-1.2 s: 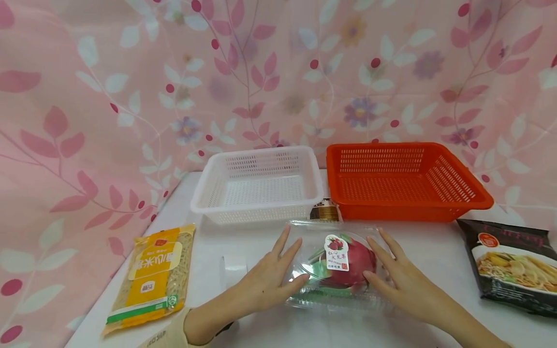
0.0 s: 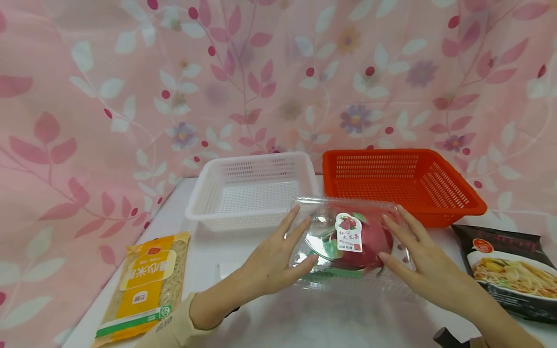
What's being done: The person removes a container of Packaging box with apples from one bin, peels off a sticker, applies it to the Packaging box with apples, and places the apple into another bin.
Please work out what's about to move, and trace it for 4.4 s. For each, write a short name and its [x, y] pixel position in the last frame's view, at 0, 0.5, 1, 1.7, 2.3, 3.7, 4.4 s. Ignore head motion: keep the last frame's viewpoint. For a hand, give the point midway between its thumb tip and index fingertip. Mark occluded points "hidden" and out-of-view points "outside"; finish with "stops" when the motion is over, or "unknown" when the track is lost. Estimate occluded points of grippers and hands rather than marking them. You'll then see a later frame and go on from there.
clear plastic box of dragon fruit: [347, 245] [359, 225] [367, 202] [379, 175] [387, 167] [381, 179] [381, 183]
left hand: [313, 238] [320, 220] [331, 192] [345, 157] [356, 149] [359, 168] [361, 173]
right hand: [382, 236] [392, 219] [399, 193] [407, 156] [414, 146] [405, 163] [403, 170]

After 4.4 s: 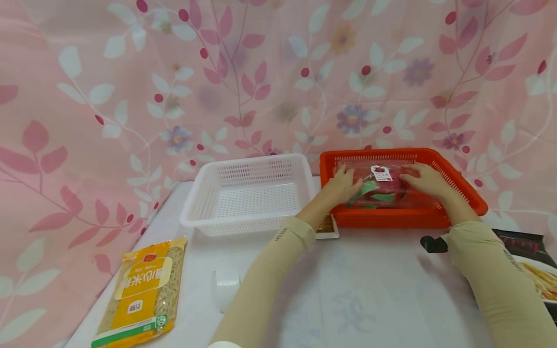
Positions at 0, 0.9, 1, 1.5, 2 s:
left hand: [358, 174] [358, 182] [358, 183] [358, 188] [359, 183]

